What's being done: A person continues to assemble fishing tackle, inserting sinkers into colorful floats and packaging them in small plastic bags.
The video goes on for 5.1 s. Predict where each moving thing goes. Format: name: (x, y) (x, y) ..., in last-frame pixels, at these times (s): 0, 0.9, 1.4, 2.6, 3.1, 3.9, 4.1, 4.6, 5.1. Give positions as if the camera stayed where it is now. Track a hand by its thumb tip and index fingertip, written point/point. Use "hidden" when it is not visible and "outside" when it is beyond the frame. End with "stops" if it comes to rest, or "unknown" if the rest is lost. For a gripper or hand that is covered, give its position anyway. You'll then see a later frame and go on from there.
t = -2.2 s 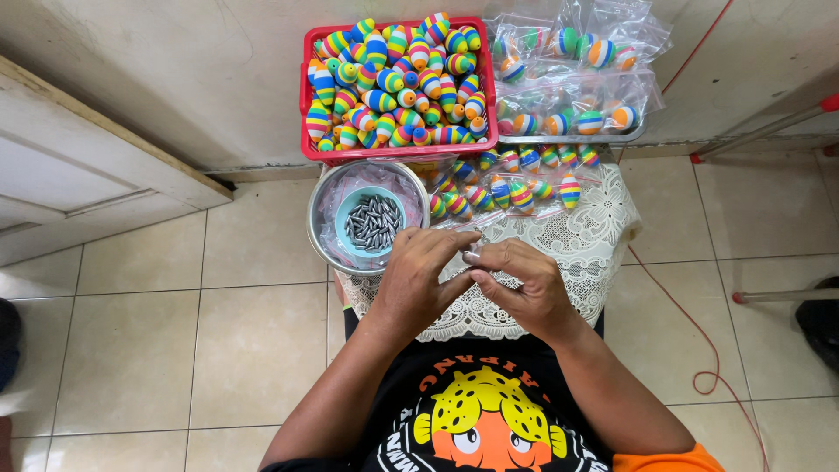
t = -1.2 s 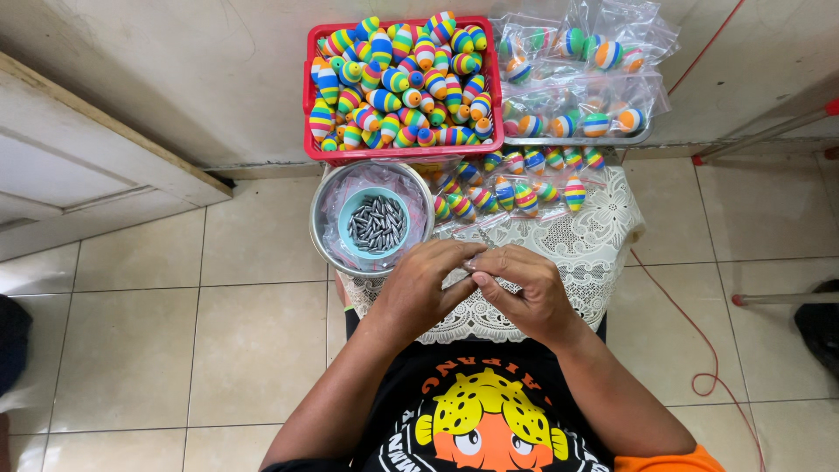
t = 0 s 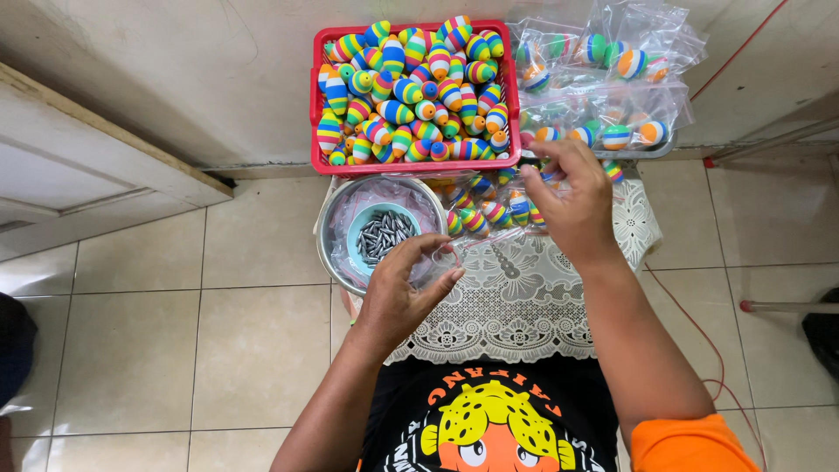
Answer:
small clear zip bag: (442, 260) (423, 249) (452, 242) (480, 259) (476, 248) (476, 265) (476, 264) (475, 263) (479, 269)
rainbow striped float with orange tip: (497, 117) (502, 116) (489, 221) (478, 262) (470, 253) (470, 275) (471, 275) (473, 271) (477, 277)
left hand: (459, 274)/(448, 238) (447, 251)/(423, 214) (475, 251)/(453, 207) (502, 264)/(496, 228) (486, 269)/(455, 220) (491, 272)/(480, 239) (492, 263)/(487, 252) (480, 254)/(477, 259) (480, 257)/(480, 258)
right hand: (526, 166)/(532, 146) (512, 138)/(514, 105) (504, 232)/(514, 198) (487, 271)/(487, 252) (508, 250)/(499, 250) (497, 270)/(491, 271) (496, 274)/(497, 268) (494, 265)/(489, 264) (487, 266)/(486, 265)

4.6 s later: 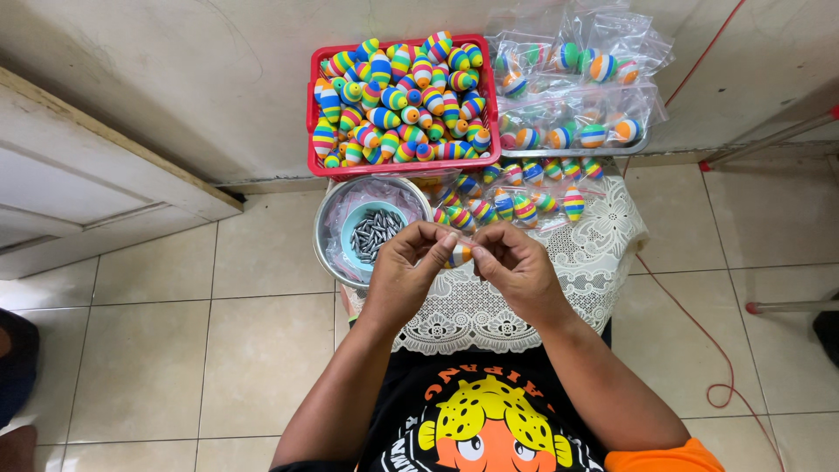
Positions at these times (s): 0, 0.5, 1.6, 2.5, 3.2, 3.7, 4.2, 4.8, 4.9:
left hand: (459, 239)/(457, 245) (458, 241)/(460, 243) (446, 236)/(448, 238) (456, 242)/(457, 243) (453, 243)/(453, 244) (460, 243)/(458, 245) (461, 246)/(461, 250) (427, 229)/(433, 235) (428, 231)/(434, 235)
right hand: (475, 251)/(471, 251) (467, 252)/(467, 251) (466, 255)/(463, 253) (468, 251)/(466, 248) (461, 255)/(459, 254) (457, 253)/(454, 250) (457, 256)/(455, 254) (464, 255)/(461, 253) (465, 253)/(463, 251)

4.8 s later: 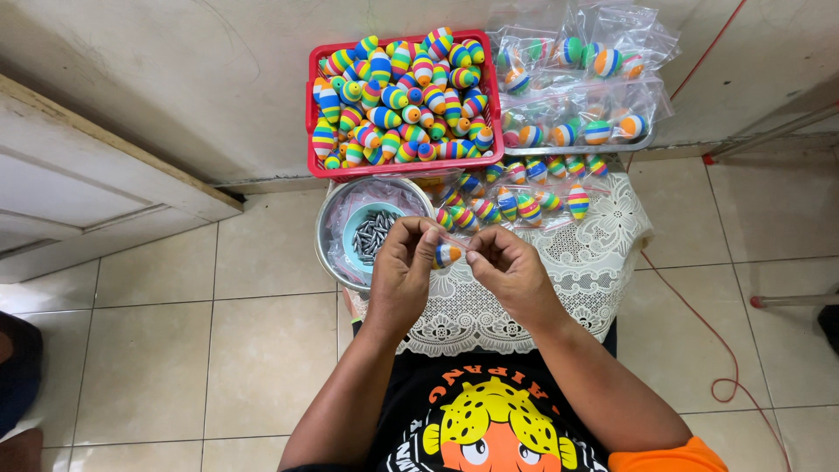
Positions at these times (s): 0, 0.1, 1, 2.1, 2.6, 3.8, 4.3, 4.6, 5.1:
rainbow striped float with orange tip: (446, 254) (448, 255) (453, 249) (456, 258) (458, 269) (442, 250) stops
left hand: (431, 232)/(437, 237) (432, 234)/(438, 237) (452, 238)/(451, 237) (450, 241)/(453, 242) (460, 246)/(462, 250) (466, 252)/(455, 236) (463, 247)/(463, 235) stops
right hand: (467, 257)/(465, 255) (469, 255)/(467, 253) (471, 244)/(469, 239) (469, 251)/(468, 247) (460, 252)/(458, 249) (478, 240)/(470, 240) (478, 247)/(475, 247) stops

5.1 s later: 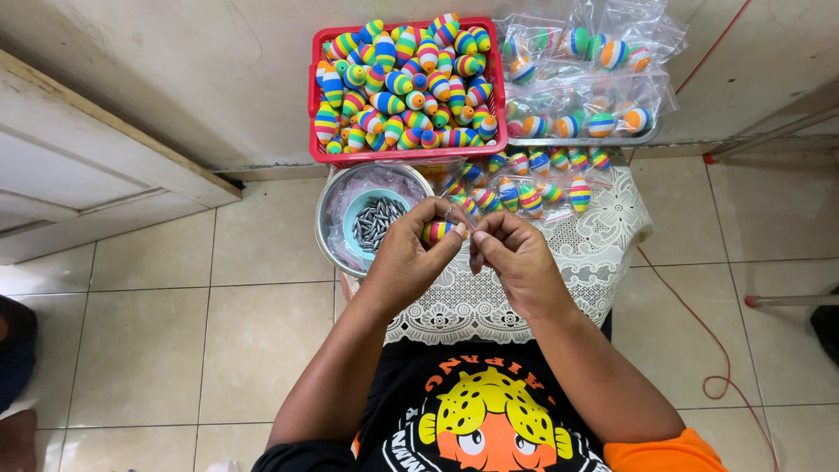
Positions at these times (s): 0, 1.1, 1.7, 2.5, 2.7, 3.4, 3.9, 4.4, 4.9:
rainbow striped float with orange tip: (442, 232) (447, 242) (444, 238) (443, 237) (442, 238) (436, 224) (454, 245) stops
left hand: (463, 226)/(467, 220) (471, 244)/(472, 233) (466, 243)/(464, 222) (466, 219)/(465, 226) (466, 219)/(463, 225) (427, 195)/(433, 205) (468, 230)/(458, 215) (471, 232)/(468, 228) (469, 228)/(466, 229)

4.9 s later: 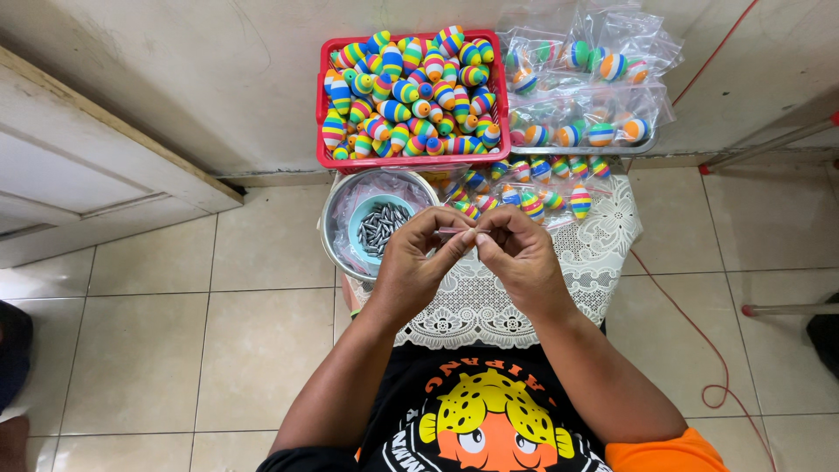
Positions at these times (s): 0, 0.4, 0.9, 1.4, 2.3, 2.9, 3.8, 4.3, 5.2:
left hand: (475, 232)/(472, 233) (475, 241)/(469, 239) (474, 236)/(470, 239) (471, 233)/(468, 233) (468, 232)/(469, 237) (461, 229)/(462, 233) (455, 225)/(456, 228) (458, 227)/(459, 227) (468, 230)/(466, 227)

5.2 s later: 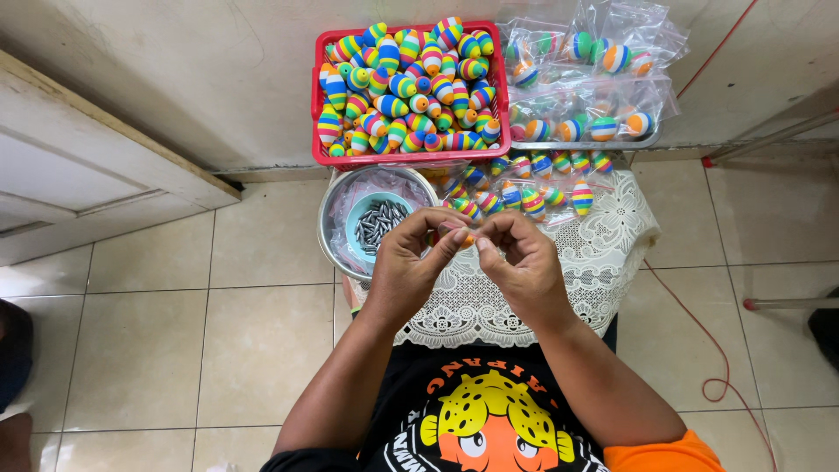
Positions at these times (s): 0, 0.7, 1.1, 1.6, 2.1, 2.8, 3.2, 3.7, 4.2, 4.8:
small clear zip bag: (461, 235) (462, 237) (463, 239) (465, 241) (465, 241) (469, 241) (478, 238) (490, 238) (491, 237) (484, 235)
rainbow striped float with orange tip: (459, 239) (463, 242) (462, 243) (464, 245) (463, 245) (466, 245) (476, 241) (484, 238) stops
left hand: (467, 230)/(465, 226) (470, 232)/(472, 230) (463, 229)/(466, 231) (467, 229)/(468, 233) (462, 223)/(463, 226) (459, 221)/(461, 227) (467, 217)/(472, 223) (482, 219)/(490, 222) (482, 221)/(487, 224) (482, 226)/(484, 227)
right hand: (477, 242)/(475, 239) (475, 237)/(472, 235) (473, 238)/(471, 232) (473, 237)/(472, 236) (474, 236)/(476, 234) (480, 239)/(480, 243) (495, 243)/(491, 246) (516, 238)/(508, 230) (495, 247)/(505, 235) (497, 238)/(500, 236)

